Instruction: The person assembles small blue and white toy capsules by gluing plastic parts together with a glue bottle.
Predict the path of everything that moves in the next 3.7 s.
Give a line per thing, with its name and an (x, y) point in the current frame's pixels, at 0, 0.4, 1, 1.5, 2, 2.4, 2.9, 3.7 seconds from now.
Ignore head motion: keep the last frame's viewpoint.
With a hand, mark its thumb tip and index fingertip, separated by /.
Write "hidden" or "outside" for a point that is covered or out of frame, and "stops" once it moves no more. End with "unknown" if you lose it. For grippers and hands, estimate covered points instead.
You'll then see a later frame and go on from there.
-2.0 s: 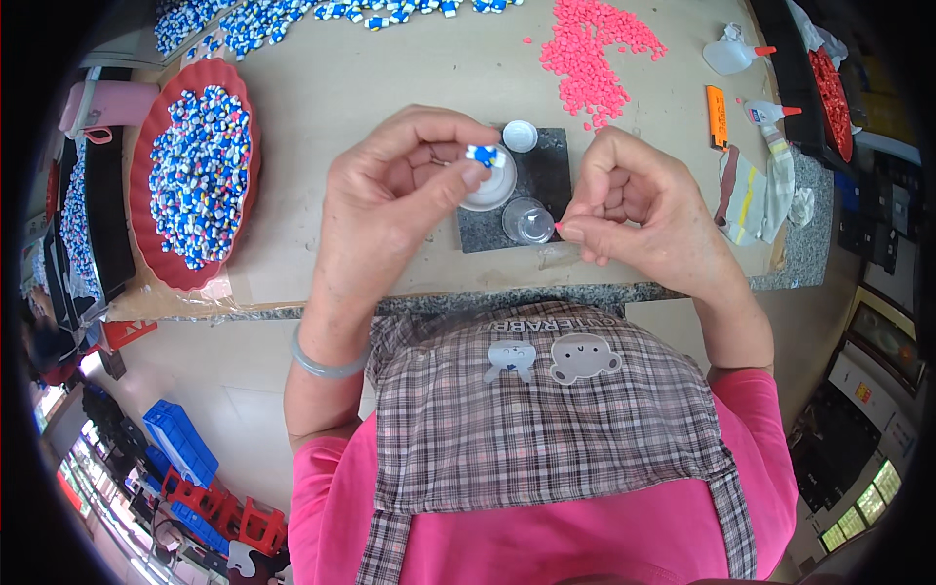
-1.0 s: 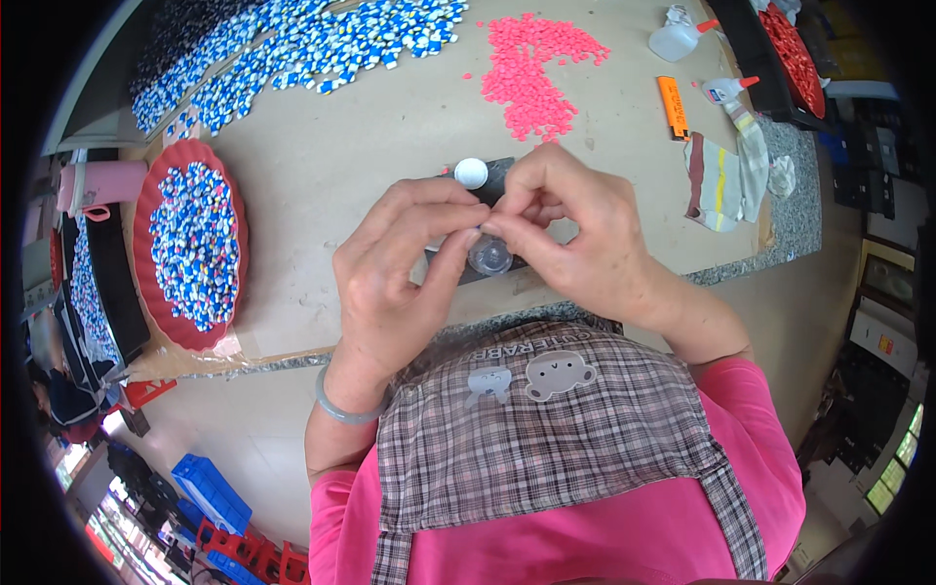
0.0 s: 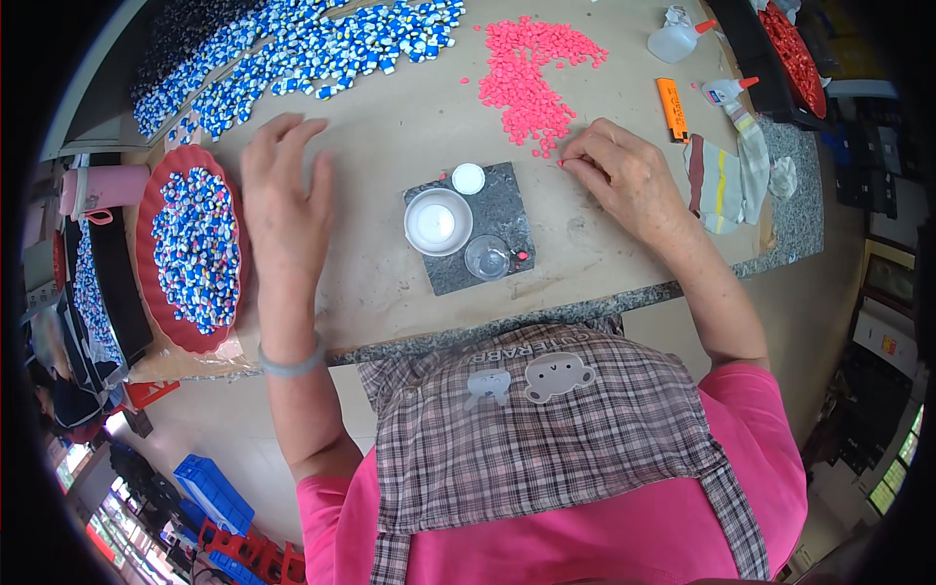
blue and white toy capsule: hidden hidden (368, 132) (370, 136) (365, 129) (367, 138) (384, 172) (469, 214)
small pink plastic part: (562, 164) (578, 165) (580, 175) (568, 191) (553, 210) (538, 227) (515, 262) (493, 231)
left hand: (317, 152)/(316, 120) (354, 100)/(357, 70) (370, 138)/(381, 100) (363, 147)/(364, 106) (362, 139)/(373, 122) (357, 137)/(373, 126) (369, 175)/(387, 156) (464, 230)/(466, 194)
right hand: (575, 164)/(578, 155) (594, 165)/(591, 154) (593, 176)/(590, 168) (603, 180)/(604, 171) (564, 205)/(570, 201) (543, 224)/(551, 200) (518, 257)/(536, 225) (495, 226)/(530, 190)

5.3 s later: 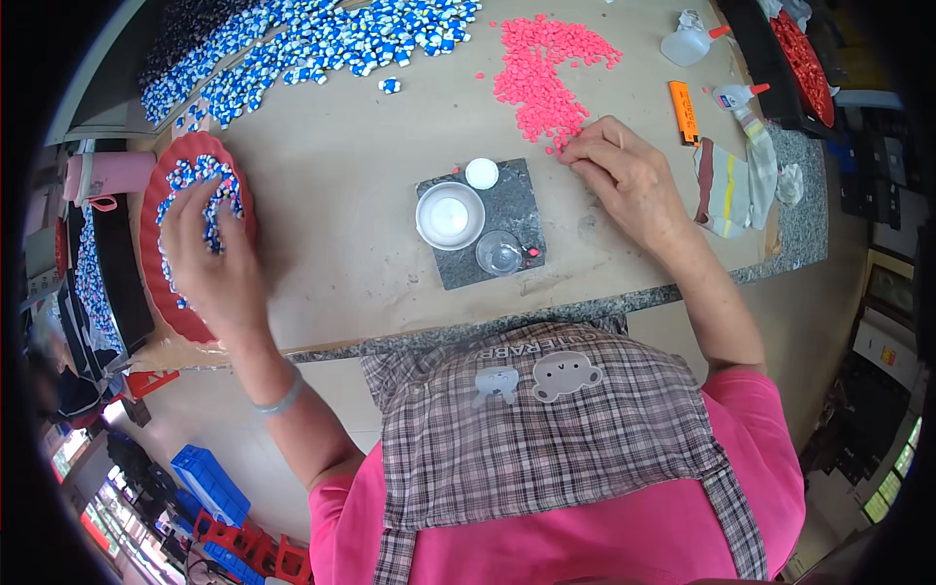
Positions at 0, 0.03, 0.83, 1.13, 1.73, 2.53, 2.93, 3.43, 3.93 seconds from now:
blue and white toy capsule: (389, 85) (389, 85) (394, 93) (379, 116) (401, 166) (482, 215) (506, 226) (472, 226) hidden
small pink plastic part: hidden hidden hidden (540, 217) (530, 257) (526, 241) (517, 230) (484, 229) hidden
left hand: (216, 209)/(209, 185) (235, 194)/(230, 169) (394, 101)/(398, 86) (393, 121)/(389, 105) (402, 171)/(411, 150) (480, 230)/(482, 195) (501, 235)/(505, 207) (465, 241)/(466, 211) (190, 237)/(176, 216)
right hand: (582, 162)/(577, 152) (580, 164)/(576, 154) (559, 189)/(554, 183) (549, 212)/(543, 202) (534, 256)/(544, 230) (533, 237)/(549, 210) (527, 225)/(546, 200) (521, 216)/(543, 202) (578, 150)/(577, 141)

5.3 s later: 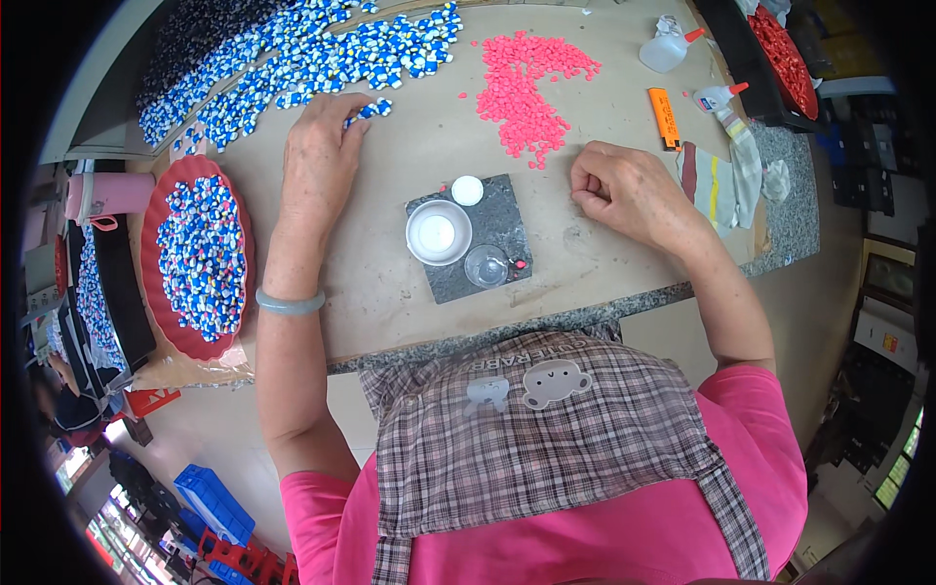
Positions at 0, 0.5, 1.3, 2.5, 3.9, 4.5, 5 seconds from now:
blue and white toy capsule: (352, 120) (376, 140) (420, 198) (478, 239) hidden hidden hidden
small pink plastic part: hidden hidden (515, 263) (489, 243) hidden hidden hidden
blue and white toy capsule: (367, 110) (354, 108) (354, 108) (354, 108) (354, 108) (368, 134) (382, 159)
left hand: (363, 123)/(362, 96) (372, 151)/(372, 131) (415, 212)/(413, 170) (472, 249)/(475, 224) (299, 162)/(295, 138) (383, 110)/(391, 100) (377, 162)/(383, 147)
right hand: (588, 191)/(594, 185) (567, 208)/(571, 205) (520, 265)/(533, 229) (497, 239)/(519, 204) (575, 148)/(577, 144) (576, 171)/(577, 164) (536, 216)/(543, 201)

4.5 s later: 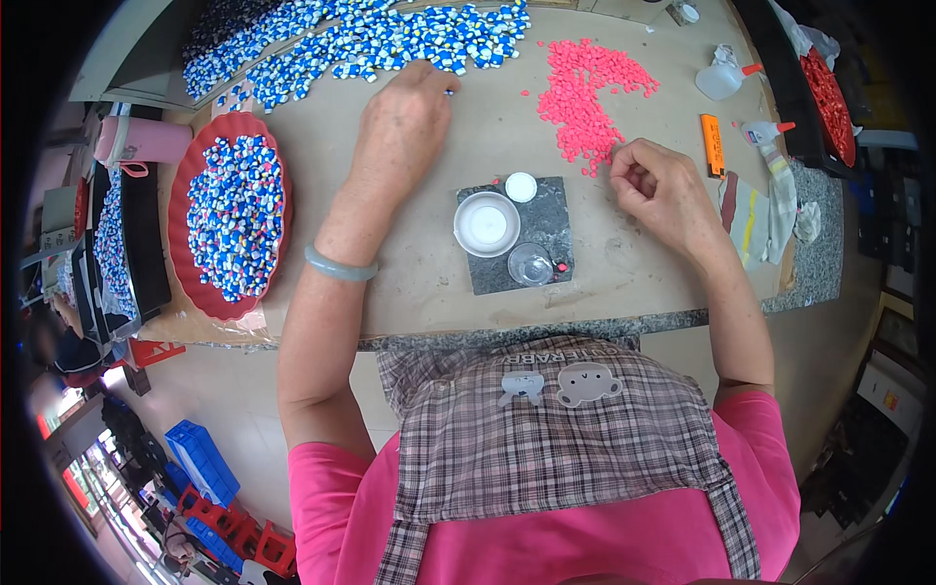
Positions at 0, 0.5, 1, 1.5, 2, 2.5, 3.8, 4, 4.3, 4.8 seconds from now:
blue and white toy capsule: (428, 117) (440, 144) (450, 171) (484, 203) (528, 229) (528, 228) hidden hidden hidden hidden
small pink plastic part: hidden (579, 228) (559, 267) (554, 273) (543, 236) hidden hidden hidden hidden hidden
blue and white toy capsule: (449, 91) (449, 91) (449, 91) (449, 91) (449, 91) (449, 91) (410, 90) (420, 86) (409, 100) (424, 157)
left hand: (442, 95)/(450, 86) (433, 146)/(441, 131) (447, 177)/(452, 153) (476, 211)/(481, 185) (520, 239)/(519, 197) (520, 240)/(529, 195) (407, 100)/(410, 76) (422, 94)/(426, 77) (414, 106)/(411, 91) (422, 162)/(425, 138)
right hand: (624, 184)/(626, 177) (583, 223)/(592, 208) (561, 269)/(580, 236) (558, 274)/(578, 243) (551, 239)/(578, 210) (543, 233)/(572, 212) (621, 165)/(622, 163) (603, 190)/(602, 184) (588, 224)/(581, 218) (591, 235)/(585, 232)

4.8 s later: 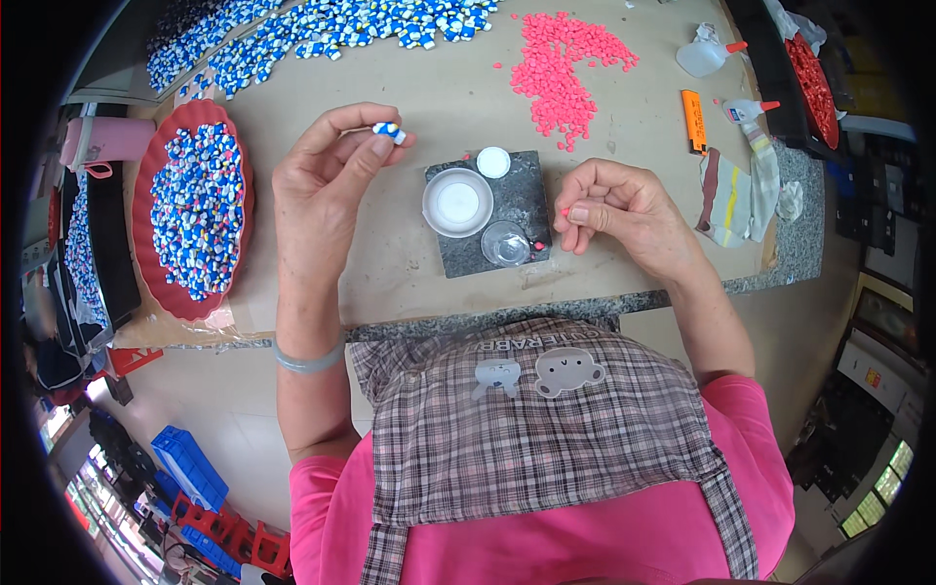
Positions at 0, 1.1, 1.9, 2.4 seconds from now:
blue and white toy capsule: (389, 132) (433, 180) (486, 211) (507, 219)
small pink plastic part: (565, 212) (538, 246) (535, 237) (522, 221)
left hand: (388, 138)/(391, 113) (436, 192)/(440, 157) (484, 225)/(485, 194) (504, 229)/(508, 203)
right hand: (569, 211)/(563, 208) (543, 245)/(558, 224) (544, 231)/(566, 211) (532, 217)/(555, 201)

